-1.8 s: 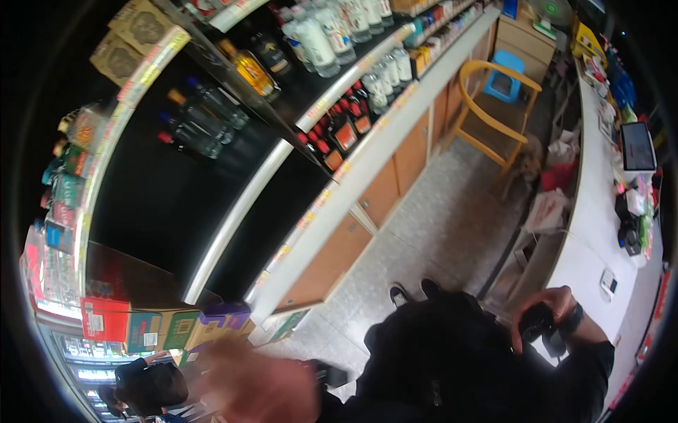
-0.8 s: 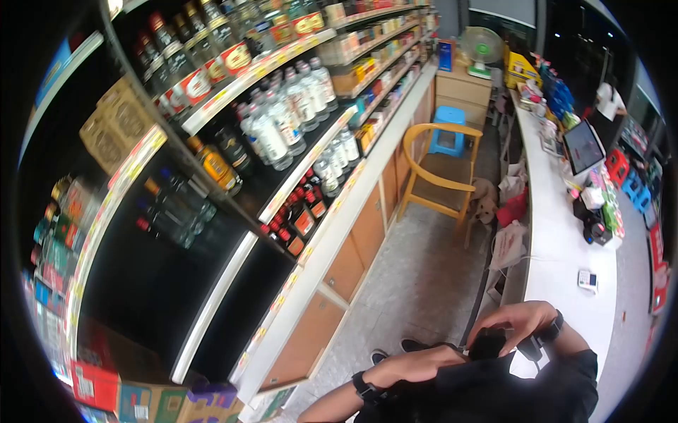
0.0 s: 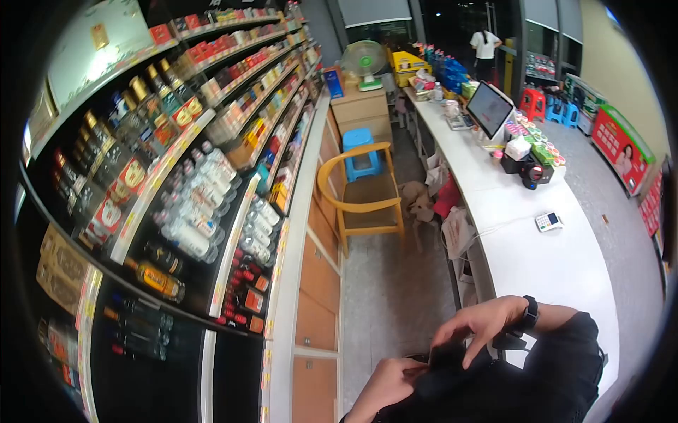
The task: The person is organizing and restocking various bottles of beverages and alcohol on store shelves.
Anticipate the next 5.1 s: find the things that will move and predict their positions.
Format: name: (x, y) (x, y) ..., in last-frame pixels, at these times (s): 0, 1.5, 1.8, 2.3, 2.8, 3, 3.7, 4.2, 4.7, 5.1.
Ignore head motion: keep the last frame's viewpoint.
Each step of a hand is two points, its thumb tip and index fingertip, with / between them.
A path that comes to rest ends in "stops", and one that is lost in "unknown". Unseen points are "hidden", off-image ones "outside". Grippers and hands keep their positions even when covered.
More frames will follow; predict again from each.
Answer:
left hand: (427, 373)/(426, 369) (395, 324)/(390, 330) (385, 281)/(382, 290) (332, 305)/(335, 321) (326, 336)/(326, 345) (319, 354)/(321, 361) (265, 393)/(268, 395) (270, 353)/(272, 356) (266, 318)/(268, 322) (247, 317)/(253, 323)
right hand: (461, 370)/(427, 359) (411, 308)/(415, 312) (419, 273)/(421, 274) (361, 246)/(368, 249) (329, 293)/(333, 292) (311, 314)/(315, 311) (259, 359)/(263, 356) (263, 319)/(267, 318) (226, 267)/(222, 254) (184, 273)/(178, 260)

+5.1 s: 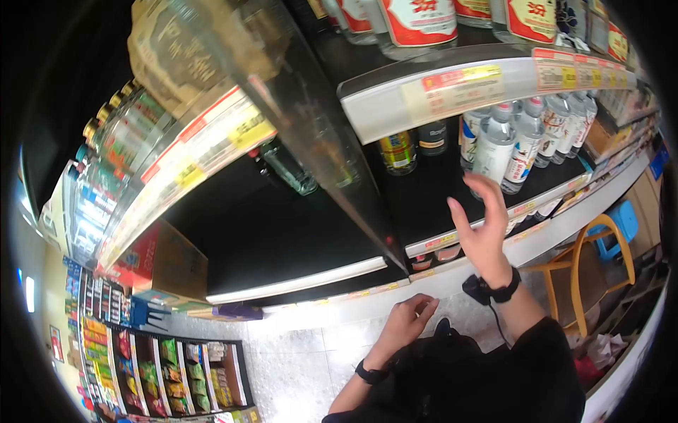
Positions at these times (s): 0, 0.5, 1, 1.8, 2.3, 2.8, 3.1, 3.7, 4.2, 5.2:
clear bottle with gold cap and yellow label: (397, 149) (397, 149) (383, 142) (460, 236) (431, 368) (297, 326) (226, 266) (234, 226) (236, 219) (258, 180)
left hand: (435, 303)/(430, 303) (408, 302)/(405, 303) (399, 305)/(397, 304) (388, 317)/(386, 316) (391, 387)/(388, 332) (292, 326)/(269, 297) (237, 273)/(214, 249) (252, 240)/(238, 226) (259, 239)/(243, 221) (262, 183)/(253, 174)
right hand: (454, 202)/(468, 181) (374, 108)/(385, 93) (381, 122)/(397, 113) (475, 236)/(468, 227) (405, 422)/(407, 403) (266, 353)/(254, 342) (211, 298)/(204, 251) (233, 274)/(258, 242) (231, 268)/(258, 230) (234, 199)/(264, 176)

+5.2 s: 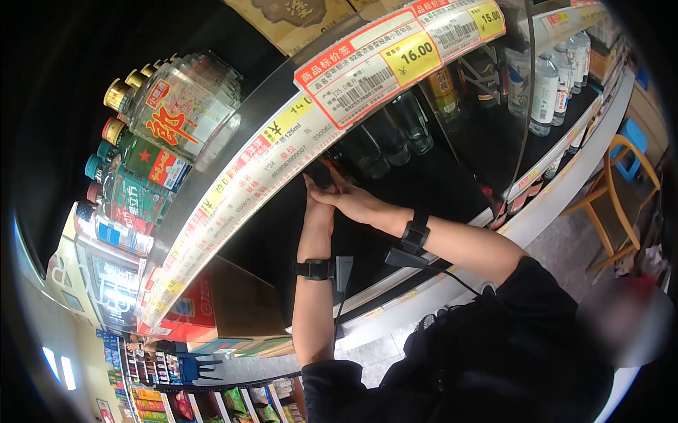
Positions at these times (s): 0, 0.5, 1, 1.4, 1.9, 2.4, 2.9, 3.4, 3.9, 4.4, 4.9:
dark wine bottle with kangaroo label: (482, 82) (482, 82) (482, 82) (482, 82) (482, 82) (488, 88) (495, 94) (537, 112) (617, 153) (534, 255) (355, 289)
left hand: (330, 176)/(311, 173) (339, 248)/(342, 252) (389, 292)/(391, 308) (495, 265)/(492, 276) (542, 159)/(542, 161) (514, 145)/(514, 147) (515, 139)/(513, 137) (507, 136)/(489, 130) (601, 203)/(589, 175) (479, 281)/(465, 257) (357, 300)/(307, 272)
right hand: (315, 192)/(334, 166) (374, 238)/(364, 230) (389, 251)/(386, 265) (512, 219)/(506, 225) (552, 135)/(545, 110) (476, 59)/(475, 48) (477, 59)/(477, 50) (550, 102)/(554, 91) unknown

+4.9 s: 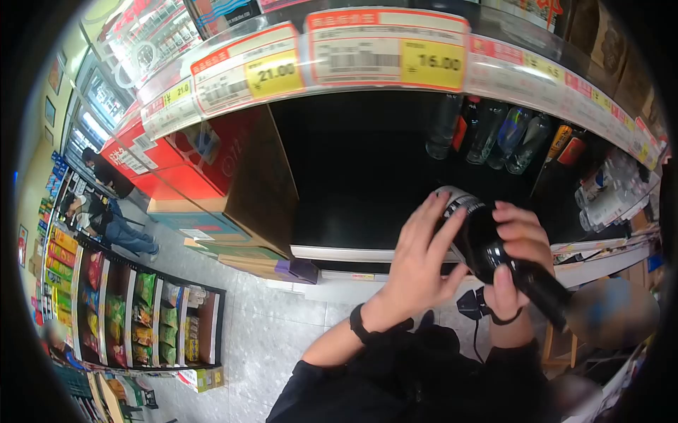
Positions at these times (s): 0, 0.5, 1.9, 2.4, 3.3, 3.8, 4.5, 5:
dark wine bottle with kangaroo label: (490, 243) (453, 179) (421, 133) (429, 120) stops
left hand: (460, 256)/(459, 200) (450, 215)/(421, 165) (398, 111)/(417, 123) (399, 122)/(405, 125) (534, 286)/(530, 288) (589, 252)/(584, 250) (585, 251)/(579, 245) (579, 247)/(573, 243)
right hand: (493, 259)/(506, 235) (440, 151)/(441, 139) (426, 132)/(418, 134) (427, 132)/(418, 129) (552, 282)/(547, 278) (611, 246)/(609, 236) (571, 131)/(572, 118) (565, 112)/(565, 109)

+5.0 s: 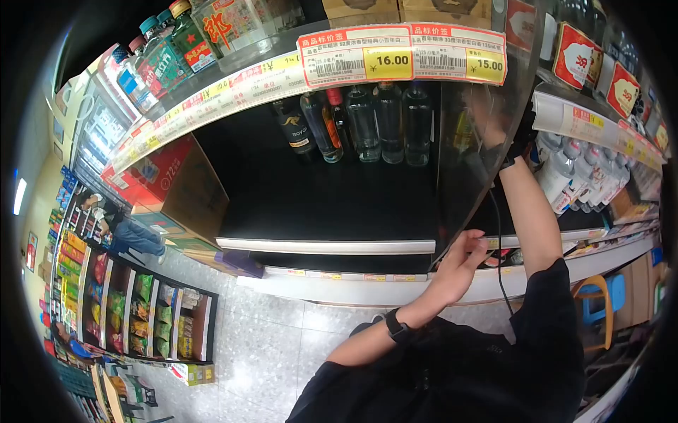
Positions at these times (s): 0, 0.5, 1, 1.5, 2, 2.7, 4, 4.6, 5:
clear bottle with gold cap and yellow label: (463, 129) (500, 160) (551, 232) (514, 312) (299, 249) (231, 198) (262, 155) (273, 141) (282, 138)
left hand: (480, 238)/(482, 234) (479, 236)/(478, 230) (480, 221)/(474, 208) (442, 272)/(438, 249) (289, 267)/(273, 224) (257, 220)/(242, 201) (274, 161)/(266, 149) (284, 141)/(263, 130) (280, 152)/(251, 130)
right hand: (461, 82)/(468, 79) (519, 142)/(519, 142) (596, 275)/(609, 252) (546, 378)/(565, 365) (268, 288)/(267, 276) (208, 195)/(207, 177) (241, 214)/(272, 186) (255, 208)/(282, 182) (268, 205)/(281, 192)

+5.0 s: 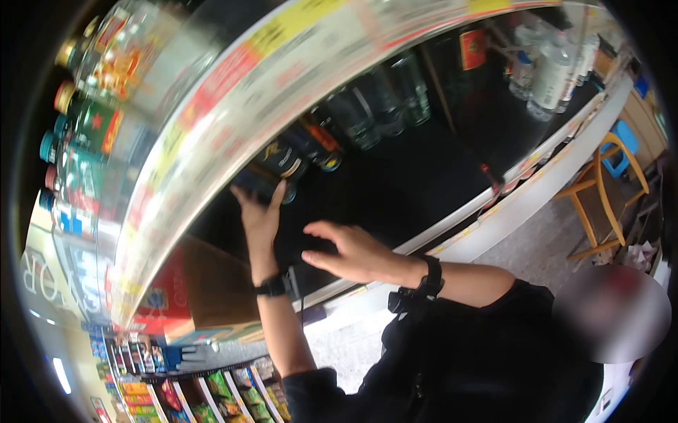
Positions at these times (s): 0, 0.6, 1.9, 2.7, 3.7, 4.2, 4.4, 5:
dark bottle with red cap and red label: (472, 49) (472, 49) (472, 49) hidden (487, 80) (532, 96) (559, 119) (546, 244)
left hand: (272, 199)/(226, 196) (425, 266)/(418, 262) (559, 113)/(551, 112) (487, 52)/(473, 41) (505, 70)/(481, 73) (541, 102)/(516, 76) (562, 134)/(548, 97) (580, 257)/(559, 216)
right hand: (304, 265)/(305, 242) (440, 233)/(438, 234) (568, 148)/(565, 153) (582, 104)/(581, 110) (572, 117)/(570, 123) (558, 132)/(540, 116) (558, 145)/(547, 124) (584, 195)/(567, 185)

